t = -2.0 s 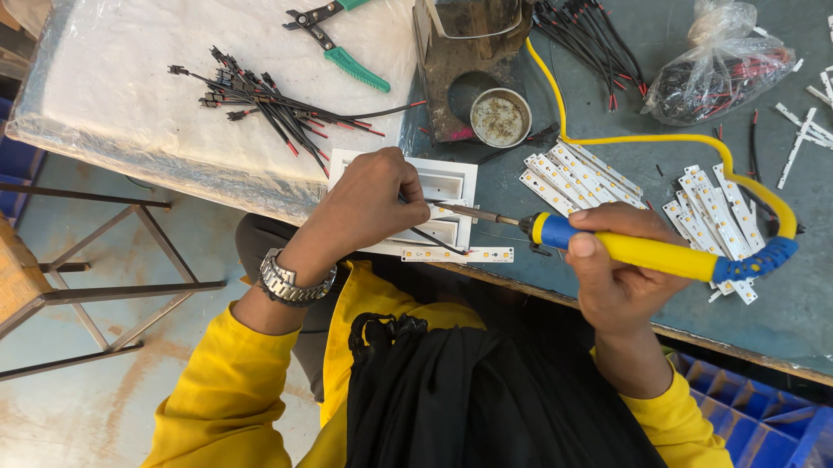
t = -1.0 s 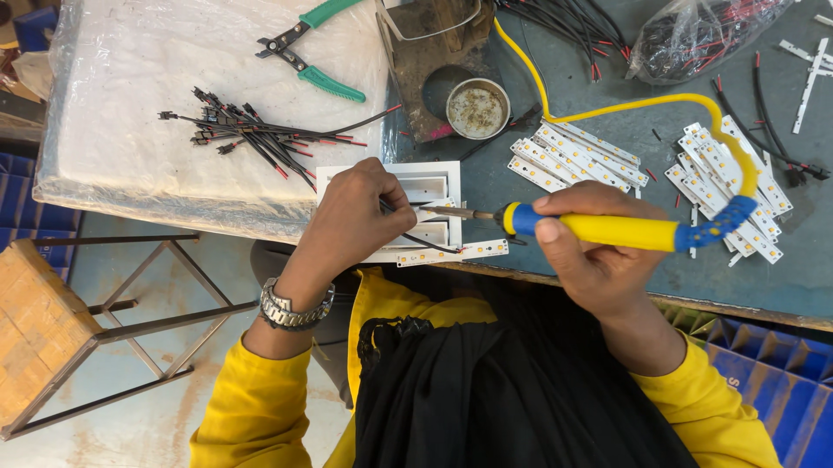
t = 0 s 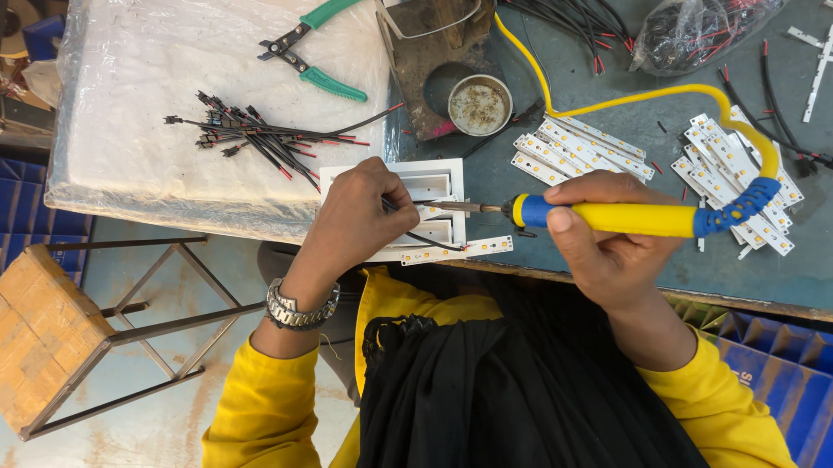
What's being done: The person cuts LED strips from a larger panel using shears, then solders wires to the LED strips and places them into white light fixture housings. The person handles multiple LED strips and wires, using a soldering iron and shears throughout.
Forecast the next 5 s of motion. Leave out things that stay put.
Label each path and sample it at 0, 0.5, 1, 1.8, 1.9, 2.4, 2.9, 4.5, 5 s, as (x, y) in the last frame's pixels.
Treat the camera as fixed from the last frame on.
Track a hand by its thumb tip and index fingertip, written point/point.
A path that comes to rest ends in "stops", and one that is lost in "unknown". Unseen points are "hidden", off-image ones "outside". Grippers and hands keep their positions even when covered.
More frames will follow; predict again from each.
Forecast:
yellow and blue soldering iron: (605, 217) (669, 177) outside (547, 15) stops
white light housing with wired LED strips: (401, 211) (403, 212) (412, 208) (415, 204) (414, 204) (420, 238) (776, 190) hidden outside
left hand: (408, 213)/(400, 208) (411, 213)/(402, 210) (424, 207)/(417, 201) (407, 263)/(389, 164) (405, 258)/(392, 164) (392, 287)/(390, 211) (546, 364)/(598, 281) (577, 280)/(606, 262) (577, 274)/(622, 255)
right hand: (557, 212)/(566, 216) (629, 175)/(640, 150) outside (486, 146)/(477, 113) (466, 165)/(458, 138) (451, 204)/(440, 174) outside unknown

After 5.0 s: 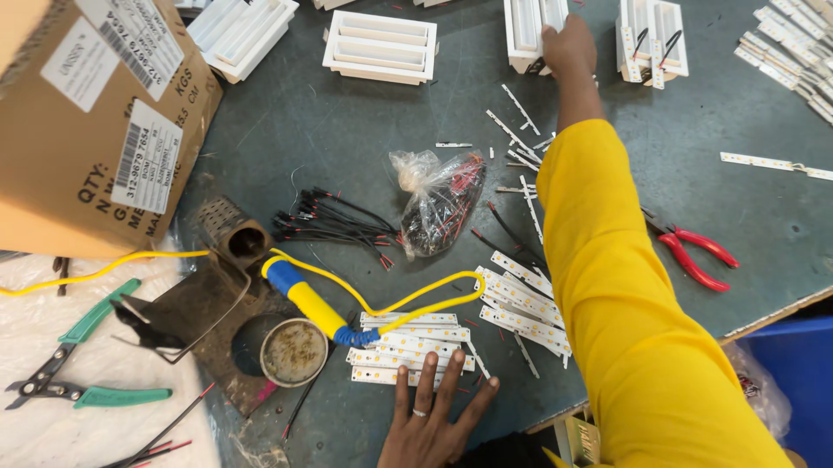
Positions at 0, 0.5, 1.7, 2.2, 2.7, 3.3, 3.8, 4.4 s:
empty white light housing: (535, 30) (534, 35) outside outside outside outside outside outside
short black wire with red tips: (301, 403) (301, 403) (301, 403) (301, 403) (317, 383) (262, 457) (327, 345) outside
left hand: (467, 412)/(491, 379) (466, 408)/(491, 374) outside outside outside outside outside outside
right hand: outside (535, 17)/(567, 25) outside/(420, 435) (352, 392)/(355, 386) (335, 358)/(337, 346) (294, 386)/(297, 372) (358, 302)/(361, 286) outside

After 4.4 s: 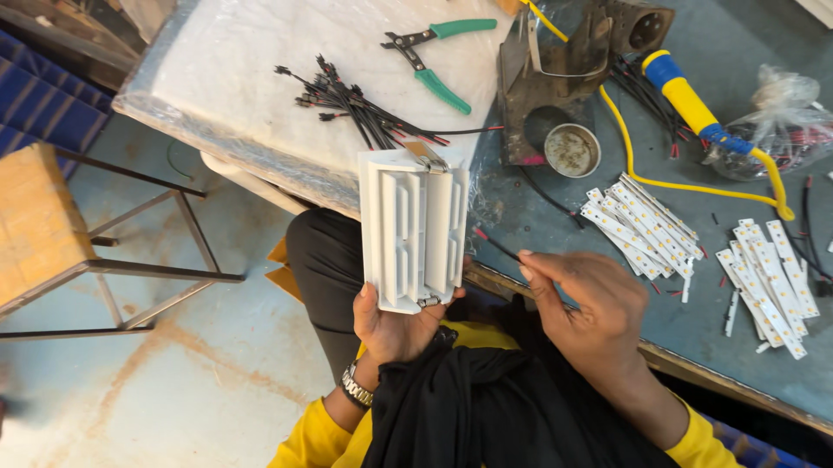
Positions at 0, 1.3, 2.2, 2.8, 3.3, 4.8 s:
empty white light housing: (413, 230) (337, 190) (308, 205) (294, 213) (297, 223) (292, 200)
short black wire with red tips: (508, 254) (456, 259) (415, 275) (399, 275) (418, 281) (425, 287)
left hand: (365, 282)/(423, 234) (305, 266)/(366, 164) (292, 297)/(331, 181) (285, 310)/(323, 191) (285, 320)/(346, 194) (297, 295)/(327, 188)
right hand: (526, 266)/(530, 255) (474, 271)/(481, 254) (428, 299)/(442, 284) (407, 304)/(423, 297) (422, 307)/(440, 295) (427, 324)/(402, 264)

